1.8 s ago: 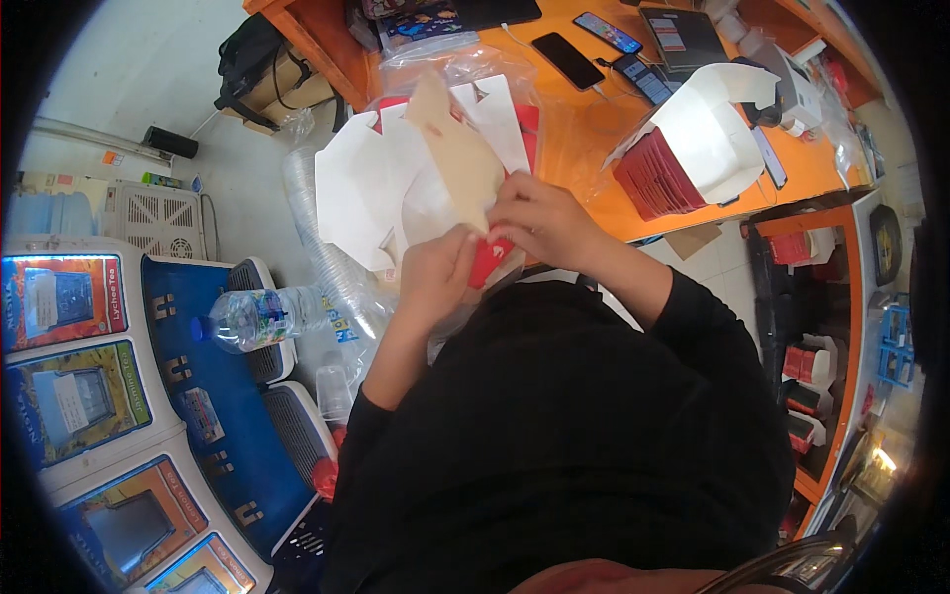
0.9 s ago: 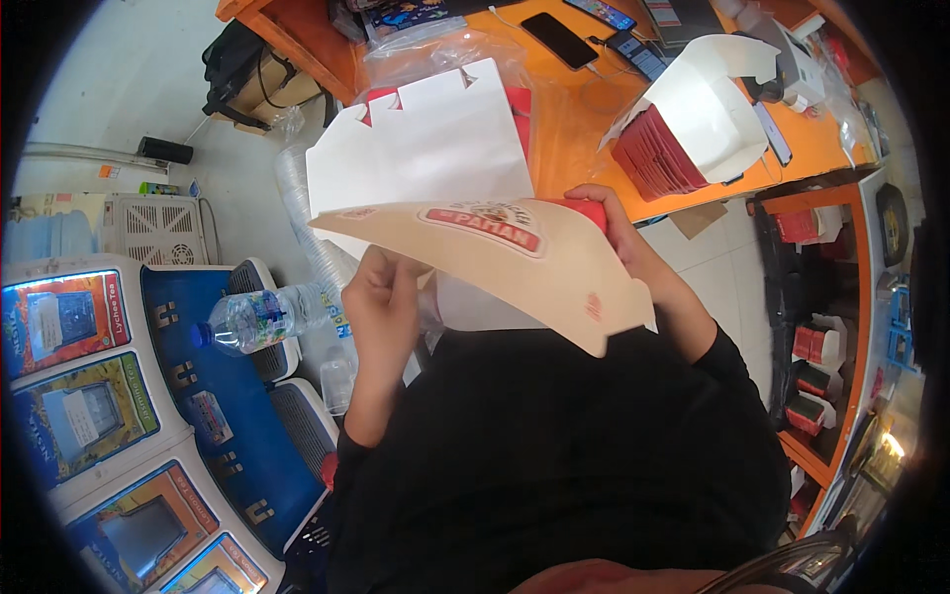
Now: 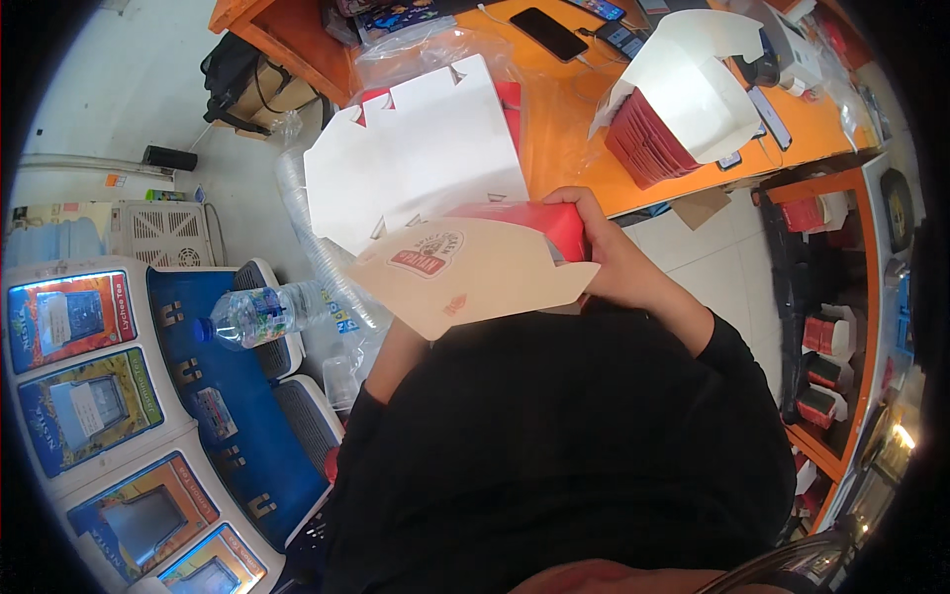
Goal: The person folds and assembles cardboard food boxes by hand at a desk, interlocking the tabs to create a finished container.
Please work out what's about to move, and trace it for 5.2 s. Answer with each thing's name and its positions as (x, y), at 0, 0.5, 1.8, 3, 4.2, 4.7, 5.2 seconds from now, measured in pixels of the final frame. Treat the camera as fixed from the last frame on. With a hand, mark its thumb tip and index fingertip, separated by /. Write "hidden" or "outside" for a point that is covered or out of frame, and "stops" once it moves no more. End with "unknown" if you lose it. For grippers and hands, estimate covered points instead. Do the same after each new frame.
red and white cardboard food box: (482, 264) (516, 196) (774, 74) (699, 69) (671, 68) stops
left hand: (470, 252)/(460, 243) (446, 329)/(400, 177) (753, 164)/(711, 41) (663, 169)/(667, 152) (636, 159)/(633, 148) (551, 198)/(562, 155) (428, 232)/(434, 200)
right hand: (548, 273)/(550, 200) (605, 164)/(579, 138) (728, 172)/(753, 96) (681, 128)/(681, 127) (708, 49)/(708, 70) (781, 82)/(761, 82) (630, 153)/(616, 155)

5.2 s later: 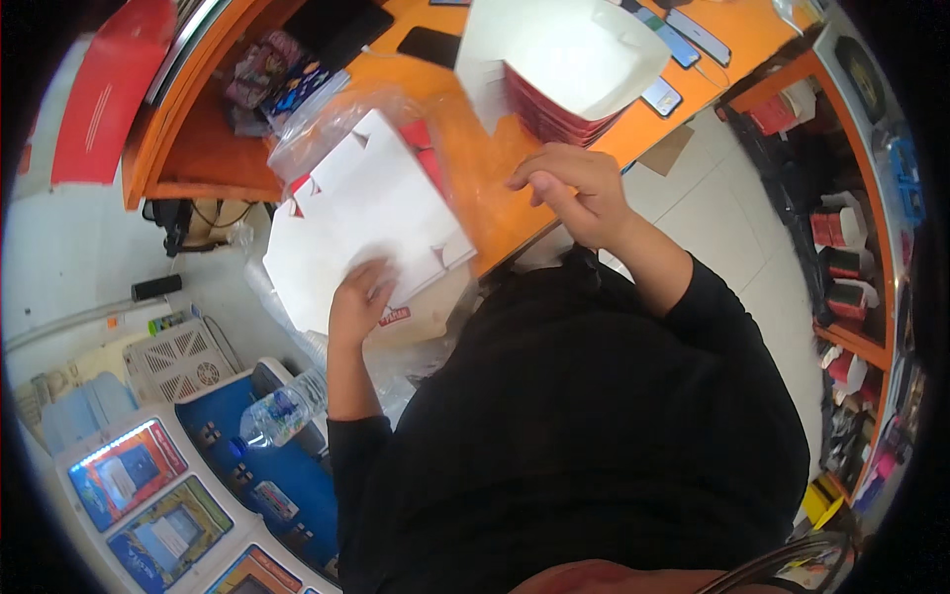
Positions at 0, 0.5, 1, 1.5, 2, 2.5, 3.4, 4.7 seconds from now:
red and white cardboard food box: (364, 223) (359, 242) (381, 240) (382, 245) (375, 248) (345, 277) (304, 288) (319, 281)
left hand: (394, 292)/(388, 262) (412, 279)/(411, 266) (419, 256)/(418, 253) (413, 271)/(416, 272) (371, 263)/(378, 262) (361, 280)/(367, 278) (306, 299)/(311, 261) (361, 301)/(369, 276)
right hand: (526, 178)/(515, 182) (448, 248)/(447, 240) (460, 229)/(454, 221) (477, 253)/(461, 229) (431, 228)/(424, 217) (387, 277)/(369, 276) (401, 312)/(356, 313) (397, 274)/(350, 236)

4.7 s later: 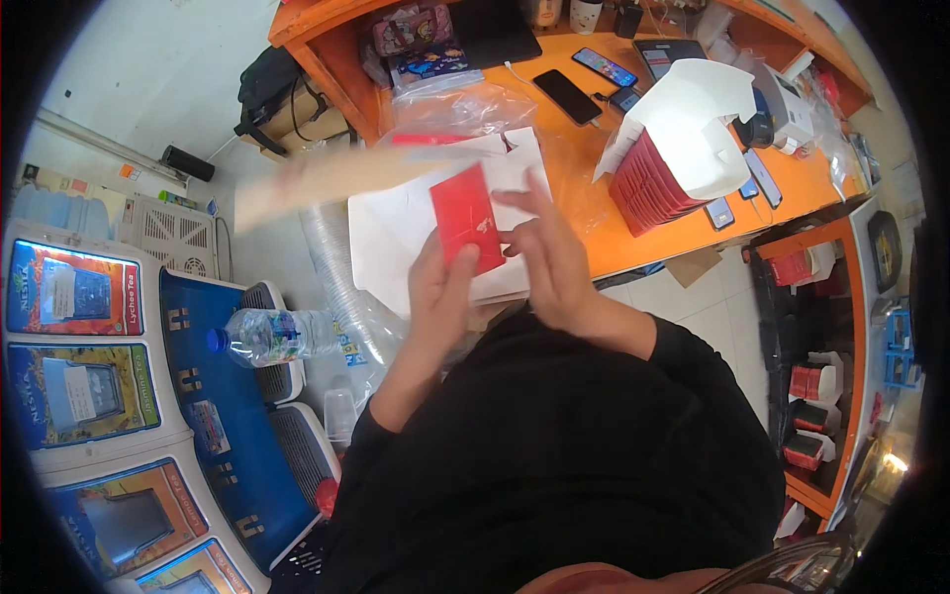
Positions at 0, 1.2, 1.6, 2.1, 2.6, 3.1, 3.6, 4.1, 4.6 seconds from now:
red and white cardboard food box: (438, 208) (460, 232) (497, 275) (512, 299) (511, 305) (590, 240) (687, 188) (740, 140) (750, 115)
left hand: (471, 245)/(483, 230) (500, 275)/(502, 249) (416, 256)/(410, 252) (469, 298)/(456, 293) (452, 292)/(446, 279) (491, 303)/(465, 237) (639, 303)/(543, 158) (719, 249)/(679, 134) (671, 216)/(678, 194)
right hand: (525, 234)/(509, 181) (510, 253)/(523, 204) (564, 283)/(565, 220) (568, 312)/(571, 256) (566, 315)/(572, 257) (655, 241)/(629, 206) (726, 306)/(721, 178) (720, 240)/(729, 177) (747, 160)/(741, 152)

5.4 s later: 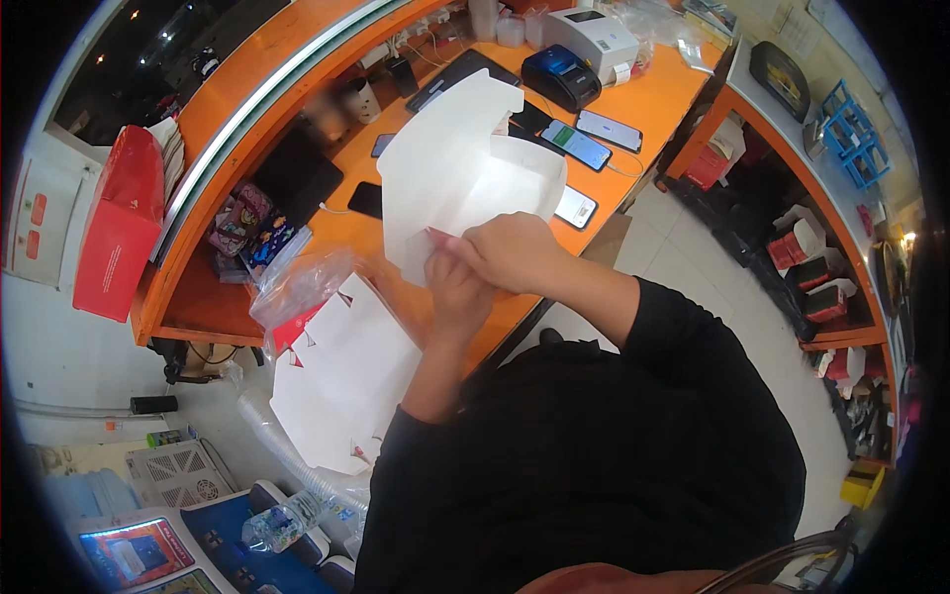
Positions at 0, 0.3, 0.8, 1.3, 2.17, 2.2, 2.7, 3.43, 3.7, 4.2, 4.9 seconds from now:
red and white cardboard food box: (472, 175) (476, 183) (470, 208) stops
red and white cardboard food box: (341, 374) (341, 374) (341, 374) (333, 406) (272, 465) (277, 444) (242, 467) (247, 477) (243, 466) (276, 472) (278, 471)
left hand: (492, 274)/(493, 268) (489, 287)/(490, 280) (414, 429)/(405, 401) (373, 411)/(378, 410) (348, 432)/(347, 426) (349, 437)/(346, 431) (270, 433)/(283, 395) (327, 419)/(338, 404) (334, 430)/(339, 408) (362, 437)/(371, 427) (367, 430)/(370, 419)
right hand: (465, 253)/(486, 256) (463, 269)/(456, 241) (550, 550)/(514, 542) outside/(394, 585) (353, 399)/(338, 384) (344, 373)/(332, 345) (361, 464)/(328, 439) (351, 438)/(319, 421) (348, 432)/(311, 408) (358, 406)/(346, 405) (361, 422)/(342, 378)

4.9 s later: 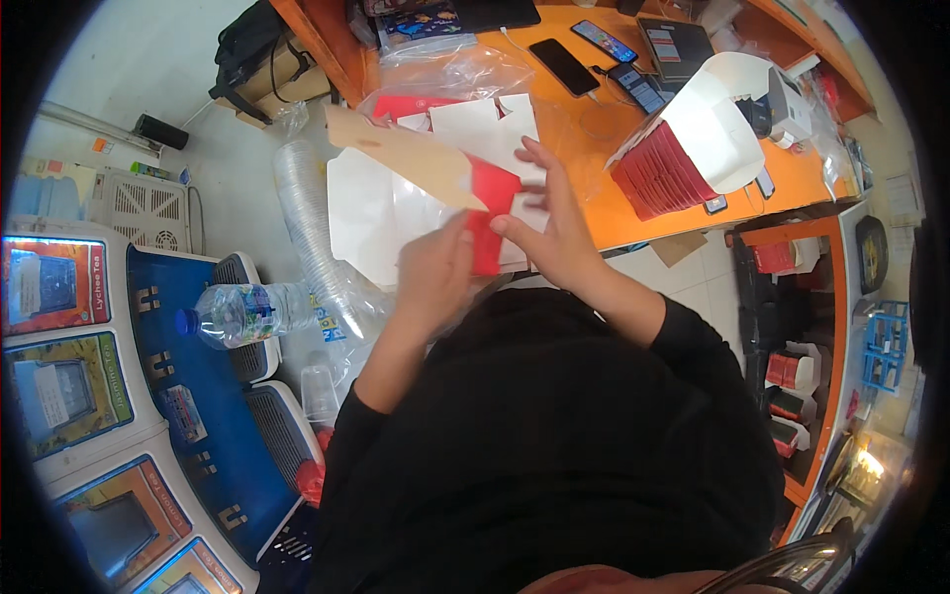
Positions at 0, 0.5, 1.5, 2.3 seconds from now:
red and white cardboard food box: (442, 193) (487, 261) (495, 287) (541, 240)
left hand: (479, 240)/(482, 232) (389, 228)/(382, 221) (445, 280)/(436, 262) (466, 257)/(467, 234)
right hand: (494, 223)/(509, 164) (563, 284)/(543, 203) (552, 304)/(544, 238) (617, 229)/(586, 197)

